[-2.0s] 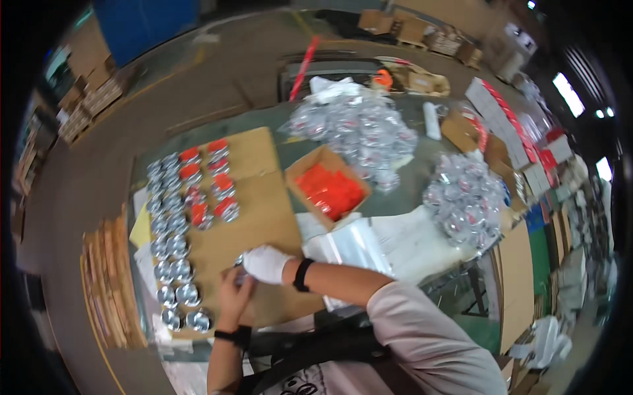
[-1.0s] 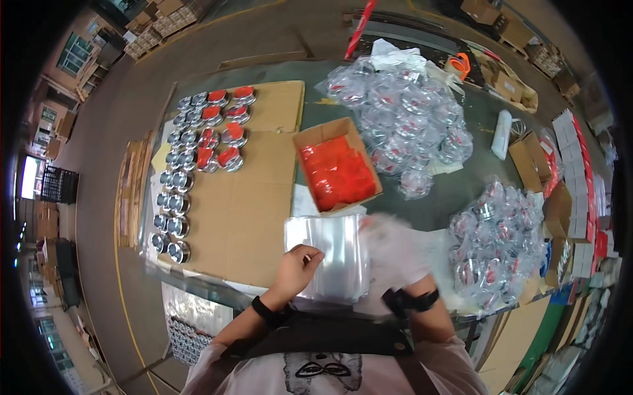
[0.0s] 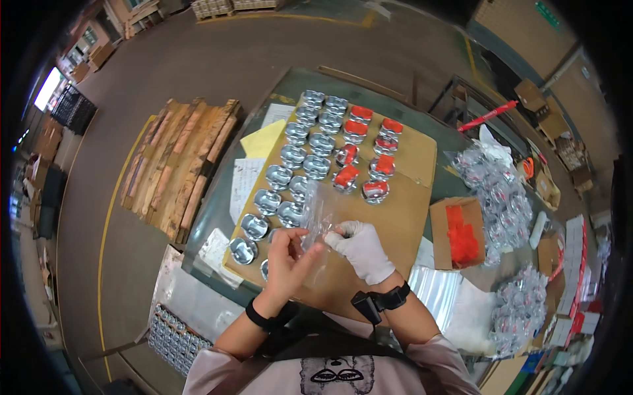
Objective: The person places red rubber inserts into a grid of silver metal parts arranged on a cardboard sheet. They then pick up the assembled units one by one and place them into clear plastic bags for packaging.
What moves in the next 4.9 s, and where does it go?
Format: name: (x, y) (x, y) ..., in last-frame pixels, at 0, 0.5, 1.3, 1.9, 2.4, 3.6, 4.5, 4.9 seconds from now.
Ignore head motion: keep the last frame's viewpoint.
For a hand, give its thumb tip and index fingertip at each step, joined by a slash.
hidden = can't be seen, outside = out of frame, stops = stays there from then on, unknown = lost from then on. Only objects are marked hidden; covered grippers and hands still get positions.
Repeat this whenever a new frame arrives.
silver piston with red insert: (375, 191) (374, 186) (376, 233) (375, 268) (339, 265) hidden hidden hidden
clear plastic bag: (318, 222) (305, 212) (344, 254) (378, 268) (339, 263) hidden hidden hidden
clear plastic bag: hidden hidden hidden hidden hidden (416, 294) (361, 233) (357, 231)
left hand: (319, 248)/(310, 237) (287, 219)/(291, 213) (365, 260)/(366, 256) (364, 270)/(362, 266) (335, 270)/(332, 265) (422, 298)/(414, 296) (337, 254)/(332, 246) (361, 257)/(360, 251)
right hand: (324, 238)/(328, 240) (371, 199)/(375, 198) (350, 271)/(351, 259) (372, 266)/(372, 254) (350, 267)/(345, 261) (459, 288)/(459, 283) (372, 225)/(364, 238) (361, 237)/(360, 243)

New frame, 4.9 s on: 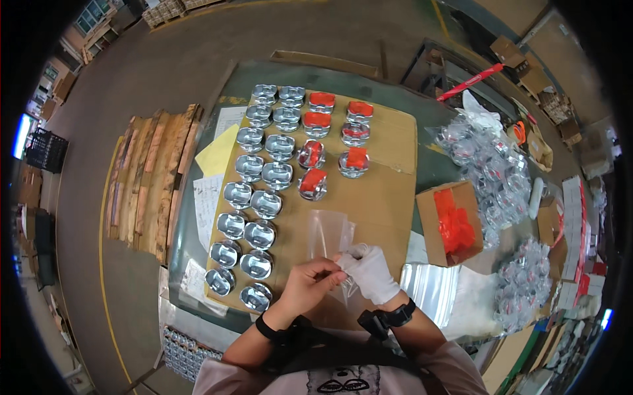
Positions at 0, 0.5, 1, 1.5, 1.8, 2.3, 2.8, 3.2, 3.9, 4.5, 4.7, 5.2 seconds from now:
silver piston with red insert: (314, 184) (314, 184) (342, 229) (333, 261) (336, 284) (335, 279) (331, 276) (484, 288) hidden hidden hidden hidden
clear plastic bag: (331, 247) (282, 248) (315, 271) (331, 271) (328, 284) (333, 278) (332, 276) (485, 288) hidden hidden hidden hidden
stack of clear plastic bags: hidden hidden hidden hidden hidden hidden hidden hidden hidden (418, 298) (417, 295) (432, 314)
left hand: (340, 276)/(338, 268) (265, 259)/(271, 262) (342, 271)/(339, 268) (354, 300)/(356, 292) (294, 273)/(302, 265) (326, 293)/(321, 286) (328, 298)/(325, 283) outside/(410, 388) outside (429, 288)/(432, 259) (430, 288)/(434, 262) (444, 304)/(438, 297)
right hand: (336, 254)/(337, 258) (298, 229)/(299, 227) (344, 244)/(346, 226) (336, 263)/(336, 255) (351, 295)/(359, 273) (346, 297)/(340, 286) (340, 288)/(338, 280) (481, 295)/(483, 281) (480, 286)/(479, 276) (456, 320)/(456, 312) (447, 309)/(451, 298) (458, 293)/(455, 283)

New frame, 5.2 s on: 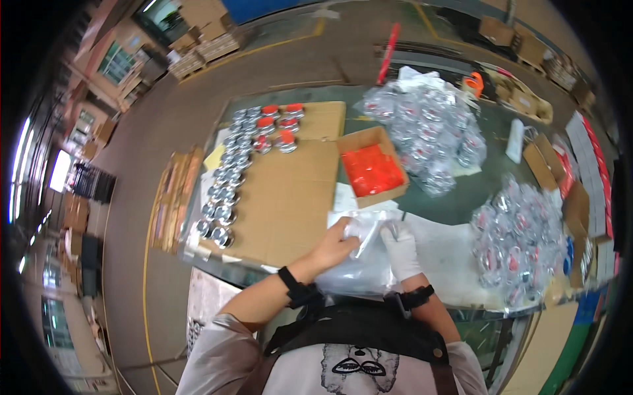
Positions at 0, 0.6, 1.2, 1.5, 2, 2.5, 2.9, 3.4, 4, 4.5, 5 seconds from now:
silver piston with red insert: (286, 141) (286, 141) (286, 141) (286, 141) (286, 141) (290, 144) (288, 175) (283, 188) (306, 218) (430, 159) (425, 155)
stack of clear plastic bags: (360, 255) (287, 256) (297, 220) (276, 234) (265, 232) stops
clear plastic bag: hidden hidden hidden (269, 228) (251, 203) (236, 169) (286, 183) (280, 185) (304, 217) (428, 160) (425, 155)
left hand: (358, 236)/(357, 232) (281, 224)/(288, 224) (202, 193)/(194, 180) (294, 235)/(287, 233) (259, 221)/(263, 220) (247, 180)/(251, 177) (287, 182)/(295, 186) (283, 185)/(292, 184) (304, 235)/(303, 228) (277, 228)/(274, 225) (276, 228)/(279, 227)
right hand: (380, 226)/(381, 221) (272, 226)/(279, 222) (330, 213)/(333, 219) (313, 253)/(323, 252) (275, 217)/(276, 218) (293, 150)/(295, 149) (288, 190)/(302, 181) (286, 202)/(292, 193) (313, 230)/(315, 225) (428, 173)/(434, 167) (282, 230)/(293, 229)

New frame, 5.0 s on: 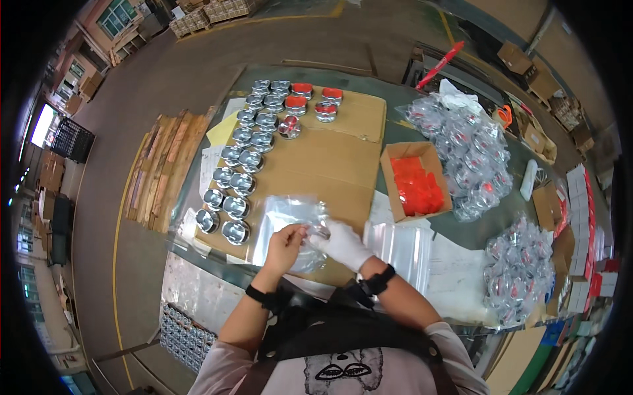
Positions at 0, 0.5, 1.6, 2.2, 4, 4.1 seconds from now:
silver piston with red insert: (290, 126) (291, 124) hidden (349, 248) hidden hidden
clear plastic bag: (300, 227) (241, 201) hidden (349, 245) hidden hidden
left hand: (305, 231)/(307, 229) (231, 217)/(236, 214) (357, 238)/(362, 232) (345, 266)/(342, 256) (274, 216)/(274, 215) (267, 215)/(268, 214)
right hand: (316, 235)/(326, 234) (299, 129)/(298, 126) (360, 246)/(359, 233) (361, 266)/(360, 258) (304, 180)/(312, 181) (308, 163)/(315, 164)

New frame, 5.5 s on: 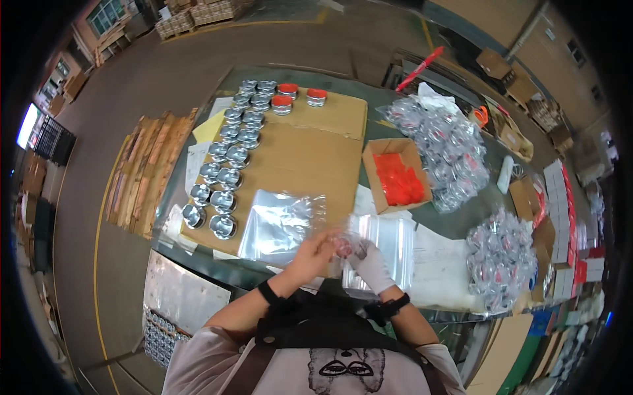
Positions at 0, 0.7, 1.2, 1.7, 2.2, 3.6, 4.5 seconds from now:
silver piston with red insert: (346, 246) (342, 248) (474, 143) hidden hidden hidden hidden
silver piston with red insert: (282, 104) (282, 104) (282, 104) (282, 104) (281, 106) (325, 233) (407, 119)
clear plastic bag: (345, 244) (342, 247) (478, 141) hidden hidden hidden hidden
clear plastic bag: hidden hidden (282, 223) (287, 212) (239, 188) (325, 231) (406, 119)
left hand: (337, 245)/(341, 240) (317, 241)/(314, 231) (298, 227)/(285, 223) (279, 221)/(277, 215) (229, 213)/(232, 199) (319, 249)/(316, 243) (286, 235)/(274, 229)
right hand: (351, 252)/(360, 239) (357, 248)/(354, 243) (471, 144)/(478, 135) (286, 215)/(290, 213) (284, 110)/(286, 110) (332, 243)/(332, 232) (398, 126)/(402, 124)

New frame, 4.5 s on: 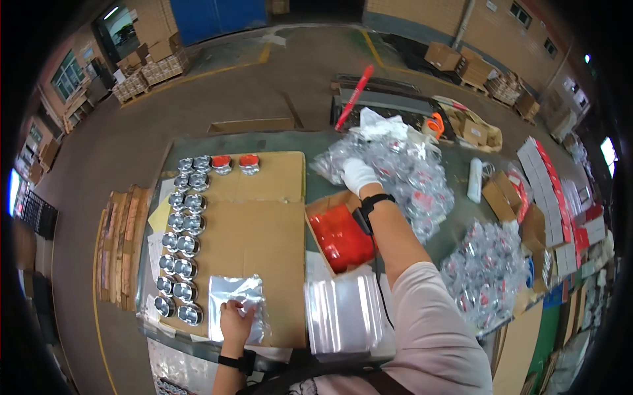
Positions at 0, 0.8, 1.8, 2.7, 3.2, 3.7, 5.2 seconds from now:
silver piston with red insert: (249, 164) (249, 164) (268, 302) (279, 316) (278, 299) (357, 174) hidden
silver piston with red insert: (222, 164) (222, 164) (222, 164) (222, 164) (222, 164) (222, 164) (268, 298)
clear plastic bag: (238, 301) (209, 289) (245, 284) (278, 315) (279, 299) (356, 174) hidden
clear plastic bag: hidden hidden hidden hidden hidden (246, 303) (253, 287)
left hand: (252, 310)/(240, 307) (206, 304)/(208, 299) (251, 294)/(255, 288) (280, 326)/(277, 322) (245, 312)/(243, 301) (256, 314)/(251, 313) (250, 292)/(254, 288)
right hand: (342, 173)/(347, 169) (216, 288)/(218, 291) (271, 311)/(275, 301) (291, 330)/(284, 317) (285, 297)/(283, 286) (344, 176)/(348, 175) (271, 309)/(272, 294)

